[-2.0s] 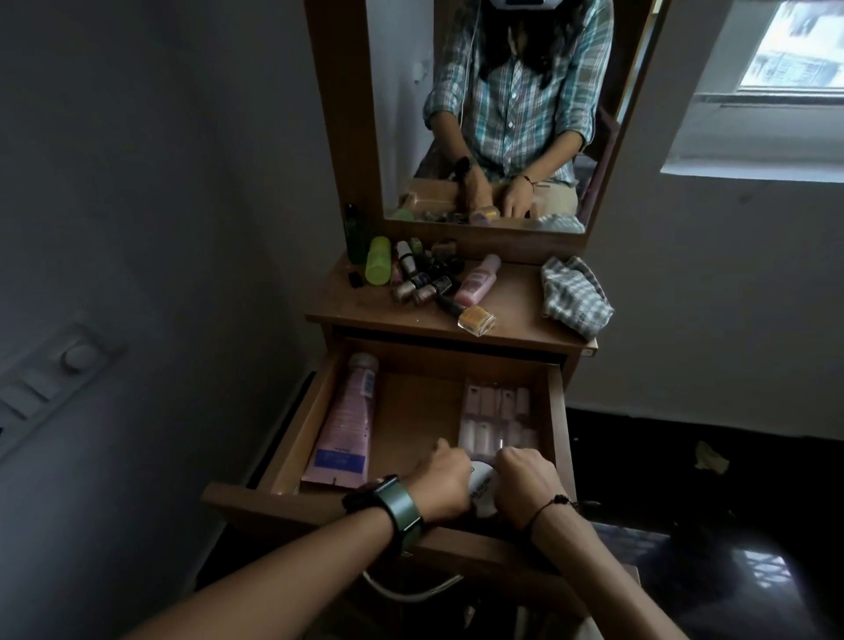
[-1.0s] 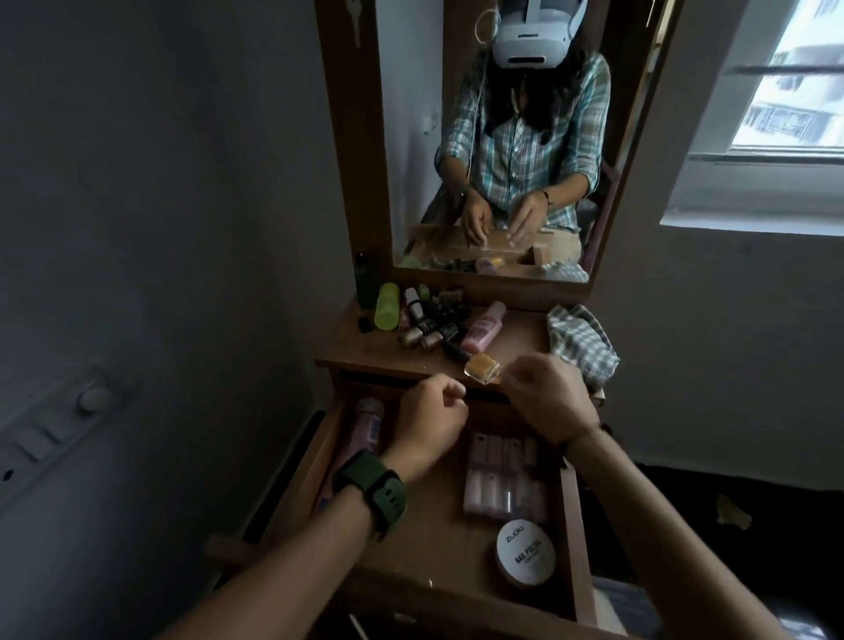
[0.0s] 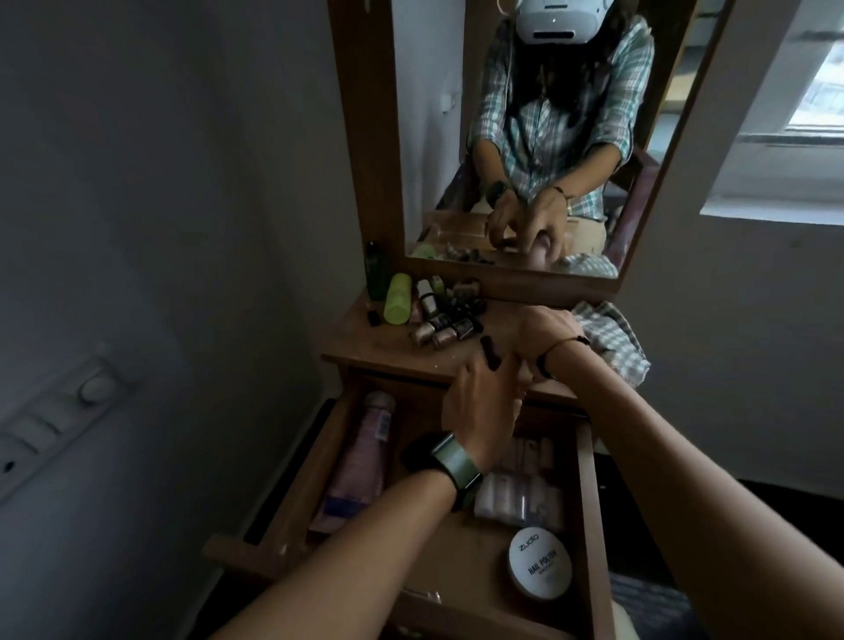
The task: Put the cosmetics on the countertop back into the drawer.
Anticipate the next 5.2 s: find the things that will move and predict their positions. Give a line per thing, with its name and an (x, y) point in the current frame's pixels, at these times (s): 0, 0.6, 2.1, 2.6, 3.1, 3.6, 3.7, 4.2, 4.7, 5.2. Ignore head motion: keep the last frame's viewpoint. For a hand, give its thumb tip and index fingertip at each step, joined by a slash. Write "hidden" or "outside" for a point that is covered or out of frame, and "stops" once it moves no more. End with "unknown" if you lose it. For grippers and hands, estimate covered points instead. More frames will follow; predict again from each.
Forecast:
amber nail polish with black cap: (493, 356) (426, 447) (471, 423) stops
small pink bottle: (527, 369) (462, 461) (485, 462) (392, 432) (389, 454) stops
cream-gold nail polish bottle: (427, 330) (427, 330) (427, 330) (427, 330) (427, 330) (427, 330) (427, 330) (410, 335) (417, 417) hidden
rose-brown nail polish bottle: (450, 335) (450, 335) (450, 335) (450, 335) (450, 335) (450, 335) (450, 335) (450, 349) (448, 430) hidden
left hand: (518, 384)/(517, 340) (436, 456)/(429, 394) (435, 420)/(439, 419) (351, 425)/(368, 421) (357, 426)/(371, 427) (381, 369)/(392, 353) (403, 342)/(408, 322) (406, 341)/(401, 328) (422, 419)/(423, 401) (416, 405)/(420, 383)
right hand: (521, 336)/(519, 331) (461, 461)/(444, 441) (477, 485)/(485, 449) (398, 431)/(411, 437) (413, 433)/(416, 439) (454, 367)/(441, 358) (471, 340)/(452, 321) (458, 348)/(453, 333) (440, 437)/(442, 417) (443, 413)/(437, 411)

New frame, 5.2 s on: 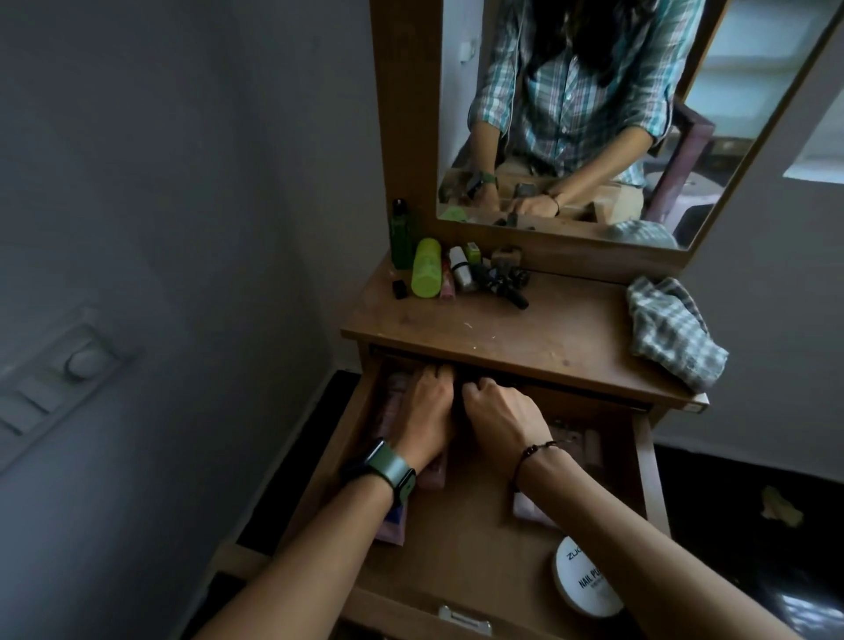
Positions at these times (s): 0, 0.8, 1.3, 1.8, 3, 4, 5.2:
beige square nail polish bottle: (506, 257) (506, 257) (506, 257) (506, 257) (487, 317) (489, 413) hidden
lavender nail polish with black cap: (508, 292) (508, 292) (508, 292) (508, 292) (595, 316) (514, 415) (515, 426)
left hand: (447, 389)/(450, 365) (449, 390)/(455, 367) (449, 394)/(453, 369) (474, 366)/(486, 357) (481, 287)/(481, 282) (473, 400)/(498, 388) (460, 274)/(472, 266)
right hand: (479, 400)/(471, 396) (474, 394)/(469, 377) (494, 376)/(495, 369) (562, 317)/(560, 323) (609, 291)/(618, 298) (509, 413)/(509, 393) (477, 285)/(496, 275)

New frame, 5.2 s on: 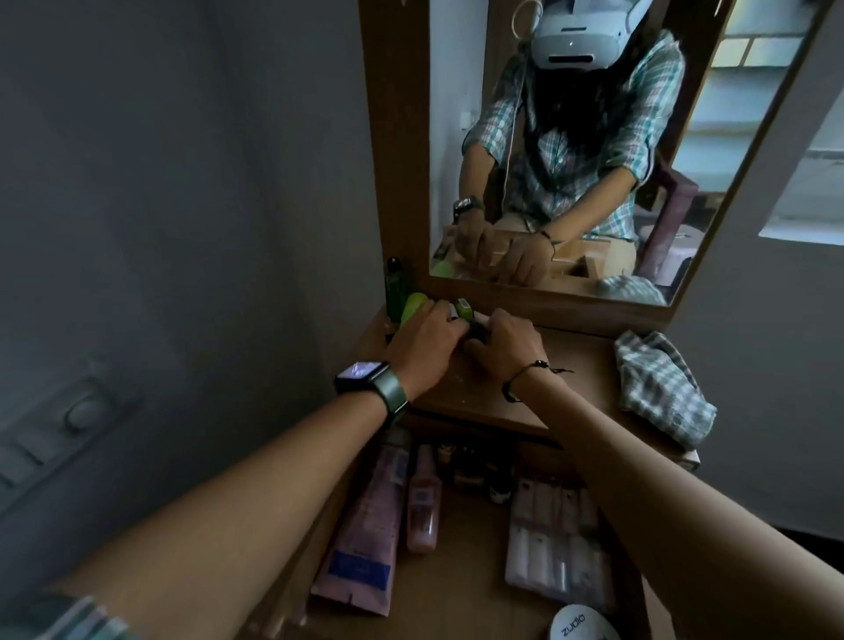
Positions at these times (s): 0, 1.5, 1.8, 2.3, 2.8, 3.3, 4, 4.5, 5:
green nail polish with black cap: (466, 313) (536, 400) (535, 407) (502, 488) (479, 495) (478, 494) (474, 489) (478, 494) (478, 494)
white nail polish bottle: (451, 311) hidden hidden (439, 468) (450, 497) (453, 482) stops
dark nail polish with pale pink cap: (481, 319) (481, 319) (481, 319) (481, 319) (481, 319) (481, 319) (481, 319) (481, 319) (499, 334)
left hand: (449, 328)/(462, 320) (468, 333)/(479, 327) (461, 320)/(473, 316) (429, 448)/(443, 431) (449, 476)/(460, 448) (461, 469)/(465, 436) (458, 471)/(464, 438) (456, 478)/(460, 444) (440, 325)/(447, 316)
right hand: (467, 338)/(486, 328) (564, 374)/(564, 382) (565, 381)/(563, 388) (509, 465)/(511, 460) (479, 469)/(481, 454) (477, 472)/(476, 451) (473, 473)/(473, 444) (497, 439)/(494, 452) (505, 330)/(498, 313)

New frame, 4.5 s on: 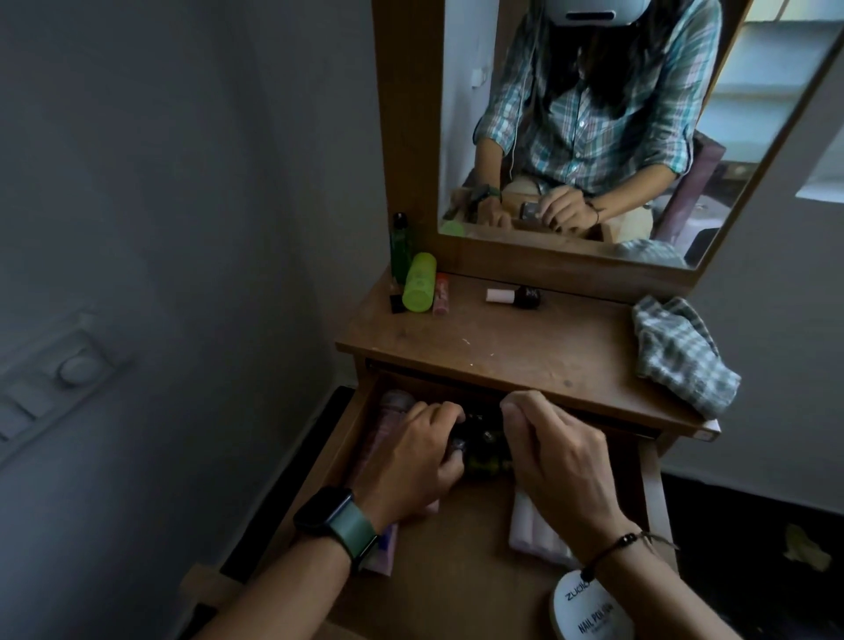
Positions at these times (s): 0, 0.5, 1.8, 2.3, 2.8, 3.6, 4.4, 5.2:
small pink lip gloss tube: (442, 293) hidden (493, 308) (462, 470) (457, 472) (453, 477) stops
dark nail polish with pale pink cap: (513, 297) (510, 297) (576, 292) (524, 458) (509, 467) (509, 474) stops
small clear nail polish with black cap: (397, 301) (397, 301) (397, 301) (397, 301) (397, 301) (397, 301) hidden (496, 489)
left hand: (462, 443)/(467, 409) (448, 285)/(456, 277) (487, 329)/(489, 305) (470, 483)/(468, 472) (464, 479)/(452, 446) (472, 481)/(436, 432) (417, 418)/(407, 446) (401, 445)/(406, 447)
right hand: (509, 403)/(504, 417) (517, 293)/(510, 275) (569, 295)/(567, 293) (515, 451)/(526, 463) (507, 461)/(509, 450) (536, 458)/(547, 435) (386, 275)/(378, 283) (485, 478)/(488, 463)

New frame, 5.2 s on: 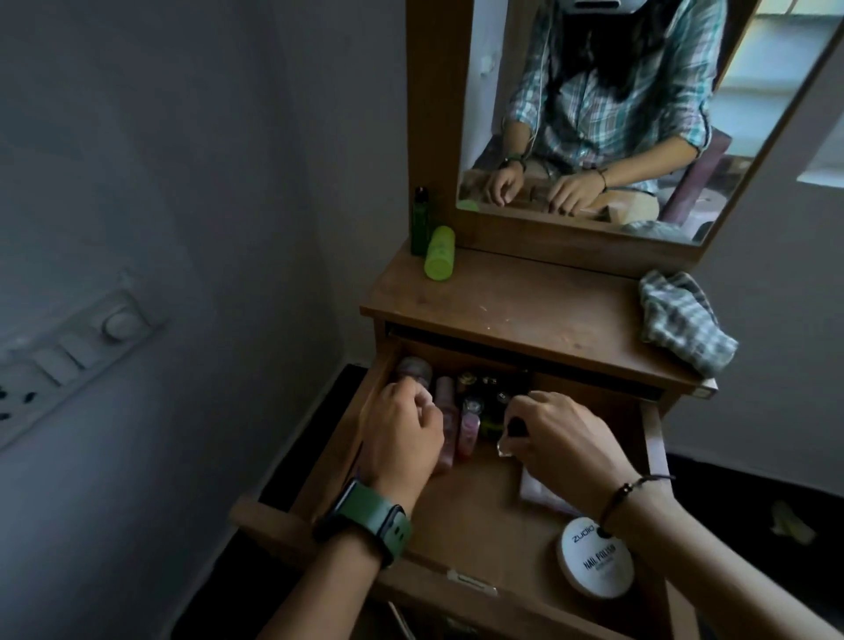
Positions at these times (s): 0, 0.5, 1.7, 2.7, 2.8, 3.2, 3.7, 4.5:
small clear nail polish with black cap: (510, 438) (489, 438) hidden hidden hidden hidden hidden hidden
lime green cylindrical bottle: (439, 253) (439, 253) (463, 260) (449, 489) (452, 488) (458, 488) (461, 486) (462, 482)
left hand: (425, 397)/(428, 400) (431, 393)/(432, 396) (426, 391)/(431, 390) (427, 470)/(428, 454) (430, 473)/(428, 452) (437, 468)/(433, 446) (438, 460)/(431, 439) (439, 458)/(432, 434)
right hand: (501, 428)/(504, 416) (487, 423)/(479, 411) (448, 247)/(481, 236) (450, 494)/(447, 457) (453, 506)/(453, 464) (461, 509)/(469, 457) (471, 500)/(483, 459) (472, 489)/(490, 458)

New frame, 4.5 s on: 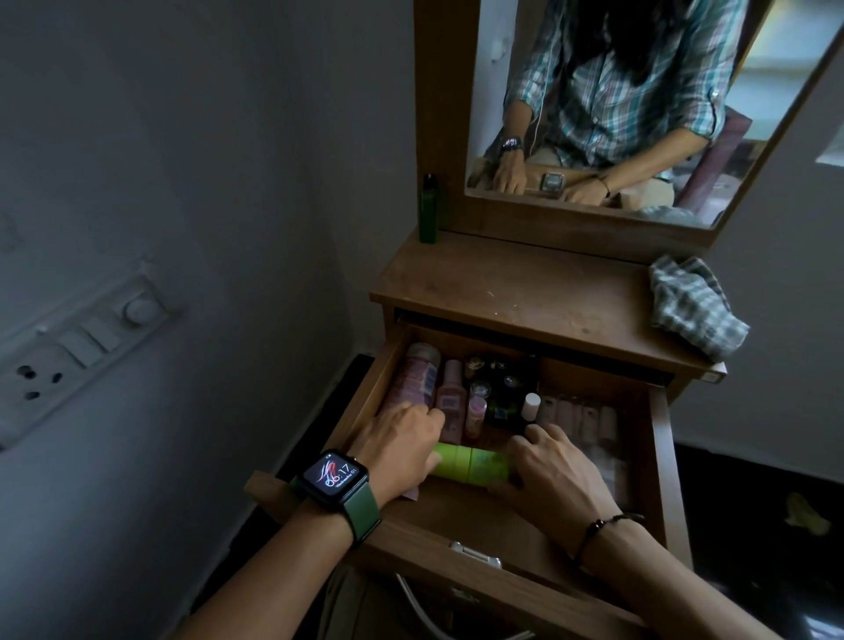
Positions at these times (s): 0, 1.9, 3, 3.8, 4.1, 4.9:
lime green cylindrical bottle: (470, 465) (471, 467) (445, 489) (447, 460) (448, 460) (472, 477)
dark green bottle with black cap: (427, 209) (431, 205) (481, 508) (464, 487) (466, 485) (471, 496)
left hand: (447, 441)/(440, 417) (451, 437)/(446, 408) (455, 459)/(434, 456) (434, 458)/(451, 426) (433, 458)/(451, 424) (441, 498)/(415, 429)
right hand: (479, 470)/(498, 441) (420, 212)/(438, 214) (472, 511)/(475, 475) (464, 485)/(470, 448) (464, 486)/(469, 446) (588, 559)/(598, 517)

